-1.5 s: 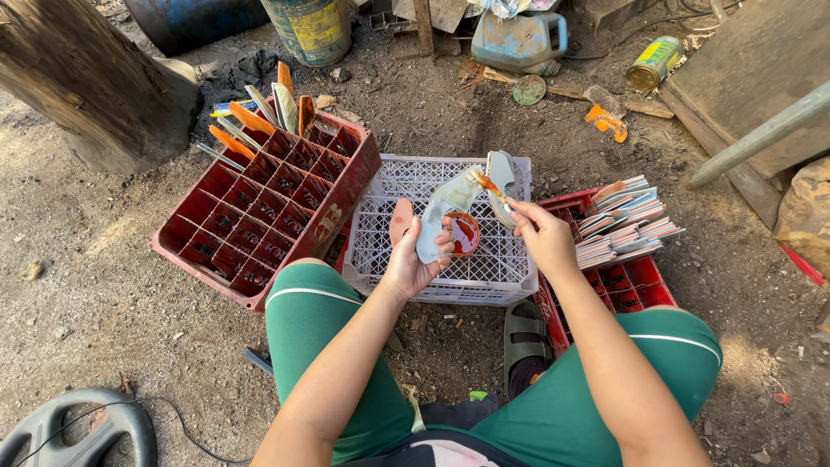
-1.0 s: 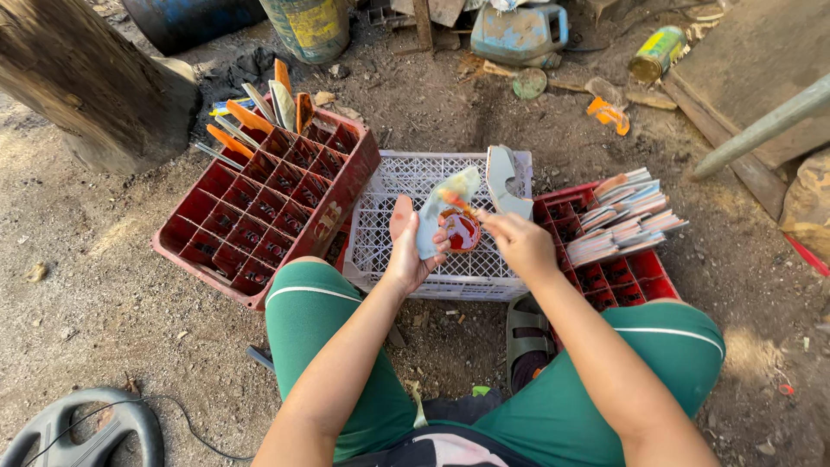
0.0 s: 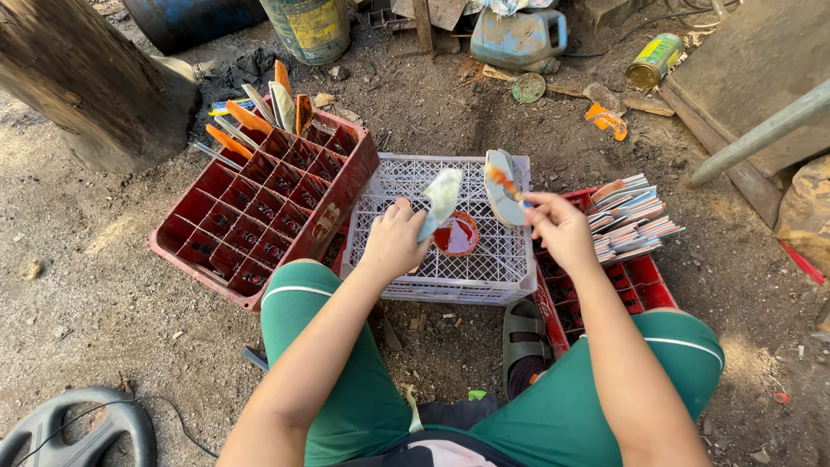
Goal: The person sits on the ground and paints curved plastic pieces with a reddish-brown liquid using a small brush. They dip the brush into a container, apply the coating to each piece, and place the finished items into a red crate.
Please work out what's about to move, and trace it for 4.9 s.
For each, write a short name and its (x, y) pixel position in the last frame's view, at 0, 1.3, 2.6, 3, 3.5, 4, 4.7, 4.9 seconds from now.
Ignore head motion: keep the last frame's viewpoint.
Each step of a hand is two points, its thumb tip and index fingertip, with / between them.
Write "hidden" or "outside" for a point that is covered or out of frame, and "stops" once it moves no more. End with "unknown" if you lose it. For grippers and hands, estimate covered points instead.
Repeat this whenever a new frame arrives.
gray curved plastic piece: (438, 204) (456, 213) (450, 213) (455, 212) (436, 195) (450, 206) (437, 199) (438, 200)
blue and white toothbrush: (516, 195) (508, 194) (486, 223) (528, 187) (516, 221) (484, 215) (506, 209) (507, 205)
left hand: (428, 241)/(422, 217) (438, 254)/(435, 226) (437, 254)/(432, 224) (442, 256)/(437, 225) (434, 220)/(450, 205) (429, 218)/(462, 221) (414, 214)/(449, 216) (418, 215)/(450, 216)
right hand: (529, 211)/(525, 198) (518, 213)/(515, 201) (504, 236)/(500, 231) (536, 199)/(538, 191) (494, 231)/(481, 239) (495, 226)/(499, 217) (513, 217)/(514, 207) (515, 214)/(517, 206)

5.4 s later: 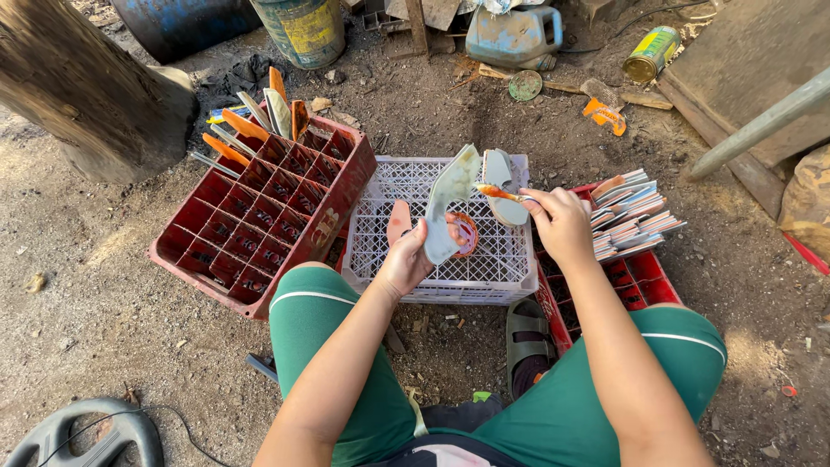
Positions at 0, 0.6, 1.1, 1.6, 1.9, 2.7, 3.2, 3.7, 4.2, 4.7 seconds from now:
gray curved plastic piece: (438, 204) (445, 209) (431, 196) (467, 191) (481, 235) (473, 249) (434, 218) (441, 217) (443, 220) (443, 207)
blue and white toothbrush: (511, 197) (510, 200) (510, 214) (541, 183) (530, 191) (511, 199) (484, 242) (468, 244) (482, 223) (502, 231)
left hand: (420, 218)/(452, 219) (424, 224)/(454, 227) (426, 229)/(450, 208) (469, 263)/(459, 235) (446, 250)/(469, 206) (443, 267)/(455, 235) (415, 249)/(408, 226) (418, 238)/(418, 228) (423, 241)/(421, 225) (415, 224)/(416, 214)
right hand: (520, 204)/(520, 191) (518, 209)/(518, 199) (501, 223)/(487, 238) (511, 211)/(512, 212) (512, 220)/(512, 217) (502, 220)/(501, 227) (494, 245)/(493, 240) (479, 247)/(481, 238) (488, 236)/(490, 230) (510, 239)/(509, 236)

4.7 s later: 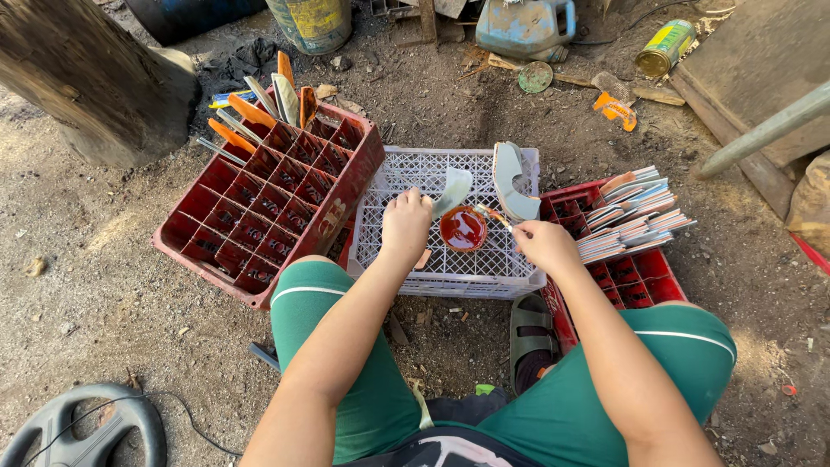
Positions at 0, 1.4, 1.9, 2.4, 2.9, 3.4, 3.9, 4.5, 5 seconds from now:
gray curved plastic piece: (447, 200) (430, 200) (447, 211) (456, 218) (454, 215) (450, 208) (450, 209) (452, 214) (431, 210)
blue and white toothbrush: (507, 224) (539, 177) (498, 207) (500, 205) (500, 207) (507, 210) (520, 198) (489, 214) (513, 194)
left hand: (419, 216)/(420, 206) (404, 214)/(403, 199) (418, 228)/(424, 213) (421, 234)/(434, 211) (420, 233)/(432, 210) (421, 231)/(429, 205) (416, 231)/(424, 212) (419, 234)/(428, 215) (431, 211)/(444, 216)
right hand: (515, 233)/(514, 230) (541, 203)/(545, 186) (503, 221)/(502, 210) (507, 216)/(509, 204) (504, 221)/(507, 211) (512, 221)/(513, 209) (522, 214)/(522, 202) (501, 225)/(501, 215) (518, 210)/(518, 192)

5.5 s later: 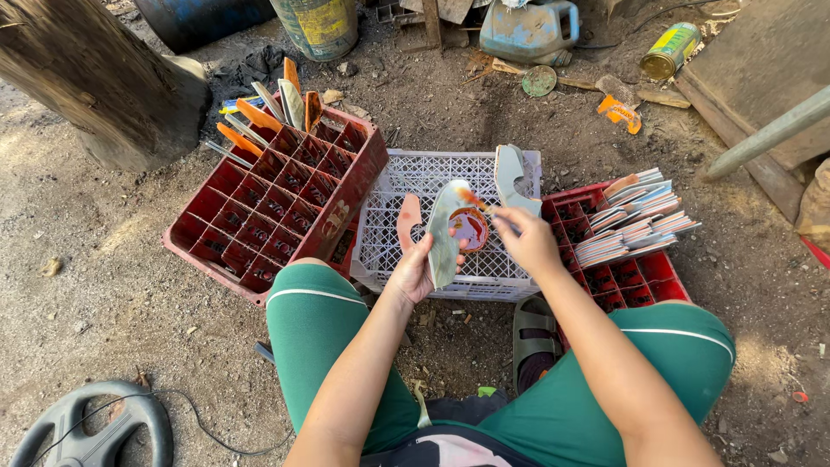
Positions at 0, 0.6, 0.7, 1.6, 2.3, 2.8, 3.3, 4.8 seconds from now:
gray curved plastic piece: (442, 230) (444, 234) (443, 236) (430, 229) (443, 235) (438, 234) (444, 237) (427, 221)
blue and white toothbrush: (492, 211) (471, 221) (487, 211) (485, 218) (508, 202) (515, 199) (488, 217) (475, 229)
left hand: (427, 232)/(453, 230) (428, 240)/(455, 238) (427, 241)/(454, 238) (414, 238)/(441, 232) (425, 245)/(454, 246) (418, 243)/(449, 242) (428, 244)/(456, 243) (407, 224)/(440, 219)
right hand: (492, 225)/(491, 213) (485, 233)/(482, 221) (488, 230)/(485, 218) (497, 227)/(494, 215) (516, 214)/(514, 201) (521, 210)/(520, 198) (503, 223)/(500, 213) (495, 237)/(488, 223)

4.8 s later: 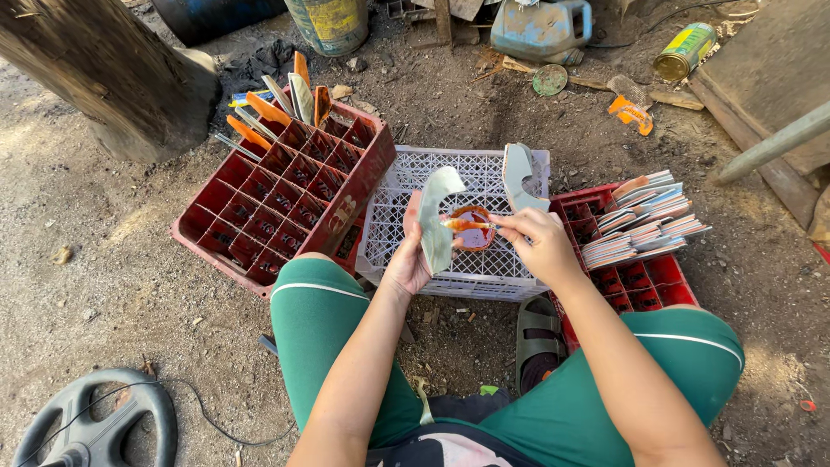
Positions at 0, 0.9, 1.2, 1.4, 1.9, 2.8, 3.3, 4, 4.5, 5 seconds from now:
gray curved plastic piece: (432, 217) (429, 217) (425, 213) (417, 210) (417, 211) (381, 185) (215, 154) (206, 189) (212, 174) (201, 165)
blue and white toothbrush: (481, 226) (483, 230) (473, 243) (467, 262) (468, 264) (493, 226) (501, 249) (437, 214) stops
left hand: (413, 219)/(445, 215) (412, 215)/(445, 213) (413, 216)/(439, 210) (403, 215)/(430, 205) (404, 214)/(429, 205) (374, 221)/(356, 186) (213, 162)/(199, 126) (204, 179)/(203, 162) (211, 193)/(200, 126) (219, 185)/(178, 118)
right hand: (501, 234)/(494, 220) (496, 243)/(489, 227) (486, 251)/(480, 238) (486, 267)/(475, 254) (484, 268)/(473, 254) (499, 228)/(512, 224) (510, 249)/(523, 234) (406, 193)/(409, 186) (221, 162)/(224, 156) (210, 153)/(219, 151)

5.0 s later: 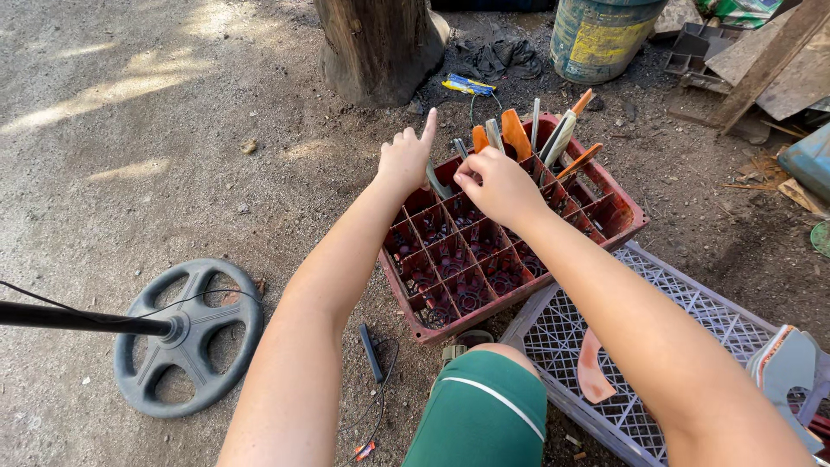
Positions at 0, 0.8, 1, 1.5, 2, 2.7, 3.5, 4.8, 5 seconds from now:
gray curved plastic piece: (437, 183) (432, 178) (432, 178) (445, 179) (452, 166) (435, 165) (435, 181) (516, 242) (516, 242)
pink curved plastic piece: (590, 367) (590, 367) (590, 367) (590, 367) (590, 367) (590, 367) (590, 367) (645, 362) (632, 366)
left hand: (424, 191)/(429, 110) (419, 145)/(415, 124) (423, 147)/(413, 121) (437, 158)/(437, 146) (441, 132)/(437, 124) (429, 130)/(429, 123) (423, 152)/(421, 139) (642, 351)/(650, 366) (626, 356)/(640, 360)
right hand: (457, 180)/(464, 179) (460, 171)/(467, 173) (487, 171)/(494, 172) (550, 199)/(556, 198) (555, 206)/(560, 206) (527, 205)/(534, 205) (486, 218)/(492, 218) (656, 405)/(655, 379) (709, 442)/(698, 423)

